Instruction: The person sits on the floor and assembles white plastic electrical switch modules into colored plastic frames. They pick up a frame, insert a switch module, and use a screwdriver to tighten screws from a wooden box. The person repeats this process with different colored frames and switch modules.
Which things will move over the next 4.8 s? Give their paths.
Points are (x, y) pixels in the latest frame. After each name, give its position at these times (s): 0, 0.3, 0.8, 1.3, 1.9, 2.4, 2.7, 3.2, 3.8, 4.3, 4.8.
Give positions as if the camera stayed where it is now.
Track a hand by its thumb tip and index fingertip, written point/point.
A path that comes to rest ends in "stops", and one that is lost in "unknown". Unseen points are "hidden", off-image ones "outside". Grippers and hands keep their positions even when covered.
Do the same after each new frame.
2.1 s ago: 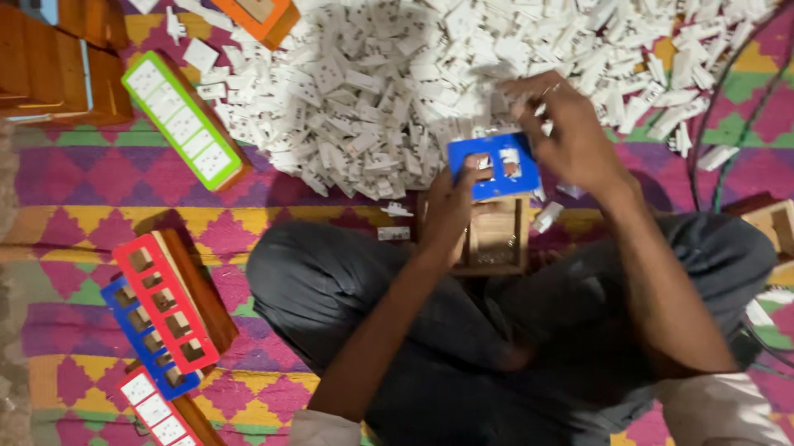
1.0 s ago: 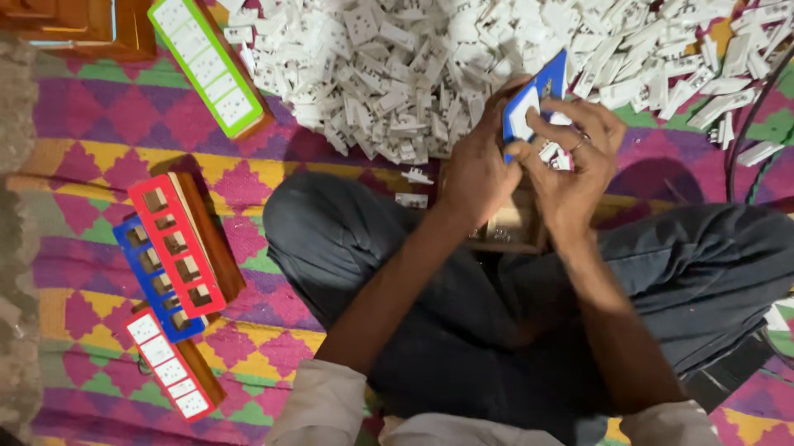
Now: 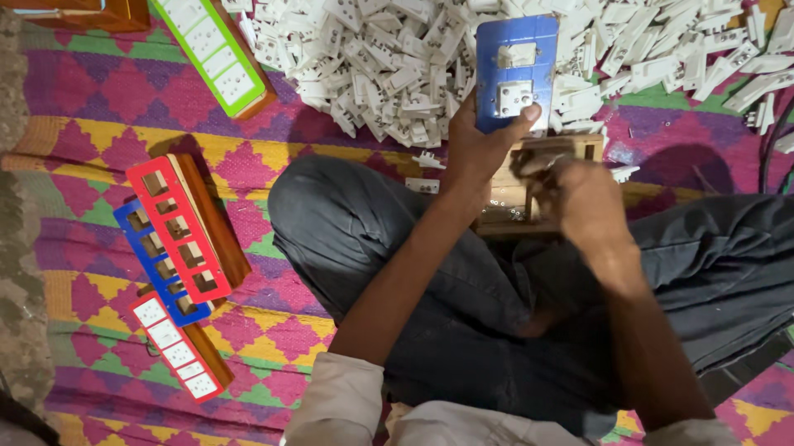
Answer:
small blue two-slot plastic frame: (516, 74) (525, 79) (537, 90) (543, 92) (555, 105) (559, 109) (515, 81) (515, 84) (553, 101) (552, 99) (560, 98)
white square socket module: (514, 98) (521, 101) (531, 112) (533, 116) (547, 127) (554, 130) (515, 104) (517, 105) (544, 125) (545, 119) (549, 121)
left hand: (536, 111)/(517, 86) (541, 119)/(521, 93) (546, 131)/(532, 100) (551, 133)/(536, 102) (564, 146)/(546, 114) (564, 148)/(554, 119) (531, 118)/(518, 101) (530, 122)/(523, 105) (549, 142)/(537, 117) (549, 144)/(545, 122) (554, 147)/(552, 124)
right hand: (545, 180)/(545, 167) (530, 212)/(530, 203) (506, 210)/(505, 204) (485, 213)/(490, 192) (574, 134)/(564, 131) (588, 114)/(574, 150) (525, 177)/(521, 170) (511, 195)/(511, 184) (565, 135)/(561, 128) (566, 133)/(573, 120) (568, 133)/(581, 120)

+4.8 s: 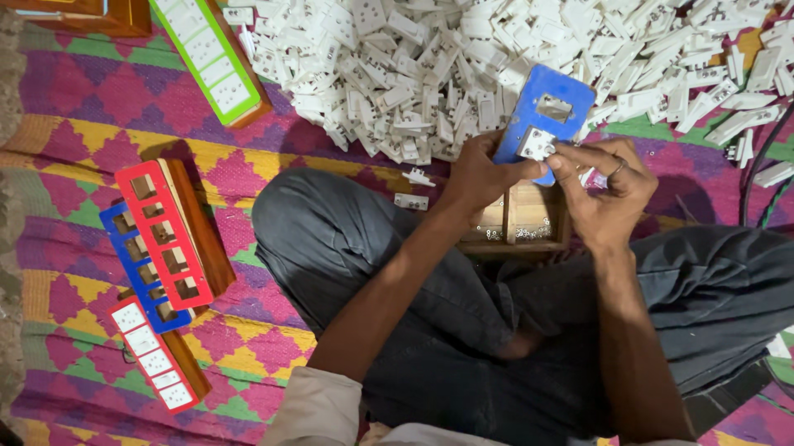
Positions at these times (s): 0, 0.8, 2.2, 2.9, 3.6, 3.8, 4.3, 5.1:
small blue two-slot plastic frame: (547, 124) (552, 125) (550, 124) (548, 123) (538, 121) (533, 119) (532, 118) (507, 130)
white square socket module: (537, 145) (542, 145) (541, 144) (540, 144) (532, 139) (528, 137) (527, 136) (511, 149)
left hand: (541, 170)/(540, 148) (544, 169)/(543, 149) (542, 169)/(541, 148) (541, 166)/(540, 149) (531, 164)/(534, 147) (529, 160)/(532, 146) (526, 162)/(527, 137) (526, 133)/(510, 121)
right hand: (554, 157)/(566, 146) (561, 163)/(572, 151) (560, 163)/(569, 155) (558, 162)/(569, 154) (548, 170)/(567, 151) (543, 174)/(565, 155) (539, 176)/(556, 155) (666, 121)/(656, 115)

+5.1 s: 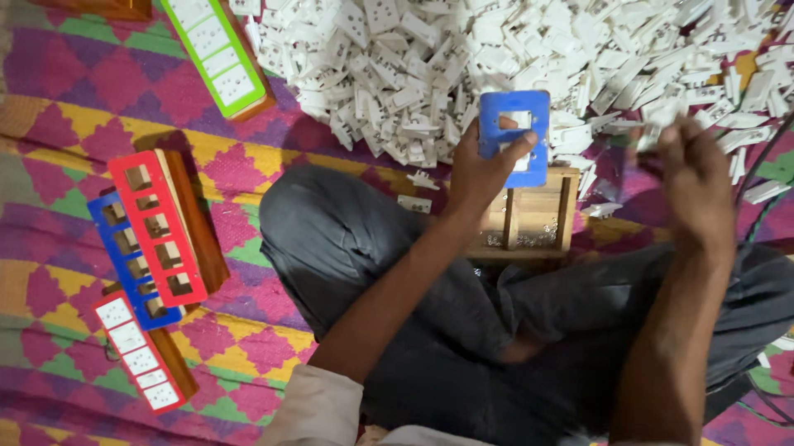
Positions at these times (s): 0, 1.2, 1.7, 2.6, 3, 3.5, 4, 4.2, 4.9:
small blue two-slot plastic frame: (514, 138) (561, 167) (496, 127) (499, 129) (501, 131) (551, 167) (545, 157) (551, 160) (554, 158)
white square socket module: (517, 156) (548, 189) (498, 145) (500, 147) (501, 148) (539, 188) (534, 179) stops
white narrow switch module: hidden (562, 155) (497, 110) (499, 112) (500, 115) (556, 151) (549, 144) (556, 146) (558, 144)
left hand: (534, 141)/(517, 128) (567, 178)/(554, 139) (510, 131)/(499, 113) (513, 132)/(502, 117) (516, 134)/(506, 119) (559, 177)/(553, 158) (555, 170)/(546, 152) (560, 175)/(556, 155) (562, 172)/(558, 155)
right hand: (667, 136)/(658, 129) (587, 167)/(579, 164) (504, 238)/(508, 226) (521, 202)/(516, 190) (496, 214)/(490, 208) (578, 163)/(572, 170) (591, 153)/(570, 164) (585, 163)/(560, 161) (579, 165)/(580, 160)

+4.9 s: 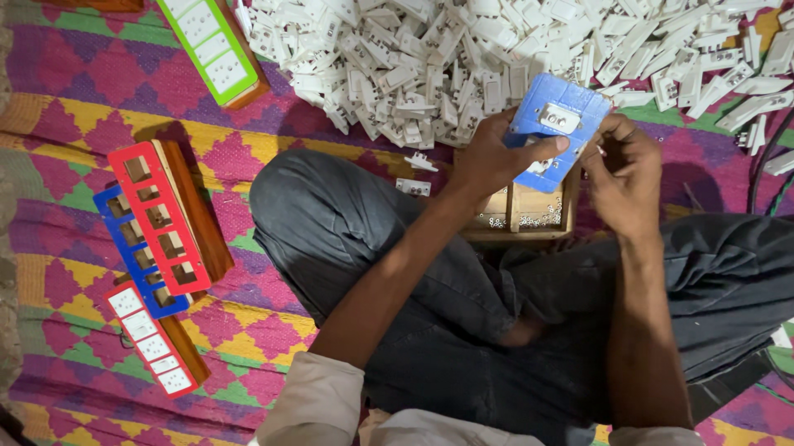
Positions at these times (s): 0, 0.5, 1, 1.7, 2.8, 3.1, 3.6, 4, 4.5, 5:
small blue two-slot plastic frame: (556, 133) (555, 132) (493, 103) (533, 119) (524, 129) (523, 139) (550, 95) (516, 92) (528, 103) (527, 104)
white square socket module: (541, 156) (542, 155) (490, 122) (518, 143) (522, 155) (517, 164) (547, 77) (512, 76) (527, 86) (527, 87)
white narrow switch module: (560, 118) (559, 118) (493, 87) (536, 121) (528, 114) (528, 126) (553, 120) (507, 120) (518, 127) (526, 132)
left hand: (563, 147)/(560, 130) (565, 147)/(561, 125) (503, 107)/(490, 85) (537, 140)/(522, 108) (531, 135)/(530, 118) (532, 139)/(517, 121) (549, 114)/(542, 90) (538, 103)/(517, 76) (549, 111)/(528, 85) (546, 111)/(533, 95)
right hand: (582, 139)/(583, 134) (600, 136)/(608, 105) (498, 186)/(496, 179) (559, 133)/(555, 125) (542, 143)/(554, 137) (547, 142)/(564, 132) (548, 167)/(541, 166) (519, 209)/(512, 199) (522, 220)/(518, 211) (527, 217)/(526, 218)

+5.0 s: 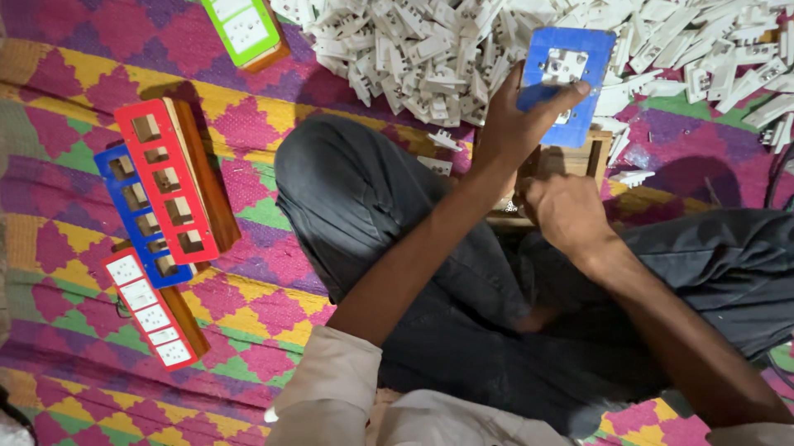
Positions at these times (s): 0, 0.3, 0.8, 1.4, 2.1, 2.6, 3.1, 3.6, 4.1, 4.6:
small blue two-slot plastic frame: (563, 85) (562, 87) (576, 100) (558, 87) (547, 94) (565, 98) (566, 95) (555, 92) (555, 94) (557, 98)
white square socket module: (564, 67) (563, 69) (577, 82) (559, 73) (547, 78) (568, 86) (568, 80) (555, 75) (553, 76) (559, 84)
white narrow switch module: (558, 114) (555, 115) (566, 128) (550, 116) (545, 120) (555, 124) (557, 124) (551, 119) (548, 121) (549, 127)
left hand: (584, 93)/(568, 76) (582, 98)/(564, 73) (590, 113)/(572, 82) (568, 97)/(555, 68) (553, 99)/(541, 75) (567, 108)/(560, 81) (570, 106)/(557, 75) (560, 101)/(551, 76) stops
right hand: (542, 205)/(541, 206) (529, 207)/(532, 205) (581, 141)/(578, 134) (585, 172)/(584, 162) (544, 183)/(544, 163) (580, 134)/(579, 134) (575, 132)/(582, 127) (558, 144)/(584, 125) (560, 141)/(575, 130) (561, 141)/(577, 132)

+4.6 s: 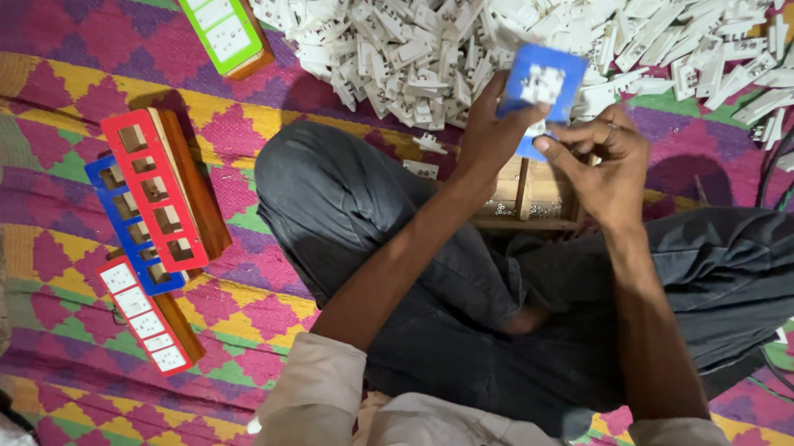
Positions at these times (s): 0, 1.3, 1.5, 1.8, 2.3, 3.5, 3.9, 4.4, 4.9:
small blue two-slot plastic frame: (541, 99) (516, 96) (533, 118) (531, 158) (532, 155) (556, 134) (513, 105) (522, 111) (544, 124)
white square socket module: (542, 84) (517, 80) (535, 105) (533, 149) (538, 141) (560, 120) (517, 90) (525, 95) (549, 113)
white narrow switch module: (533, 128) (522, 123) (522, 135) (523, 153) (524, 178) (547, 162) (521, 130) (527, 135) (530, 141)
left hand: (543, 105)/(534, 76) (534, 107)/(512, 77) (543, 131)/(522, 96) (538, 177)/(520, 121) (540, 167)/(529, 119) (561, 143)/(553, 99) (525, 108)/(514, 80) (529, 115)/(517, 80) (549, 132)/(539, 88)
right hand: (545, 142)/(562, 132) (593, 142)/(603, 135) (607, 126)/(617, 128) (724, 103)/(703, 102) (642, 132)/(653, 123) (614, 108)/(588, 134) (533, 175)/(533, 166) (532, 171)/(540, 156) (572, 124)/(567, 122)

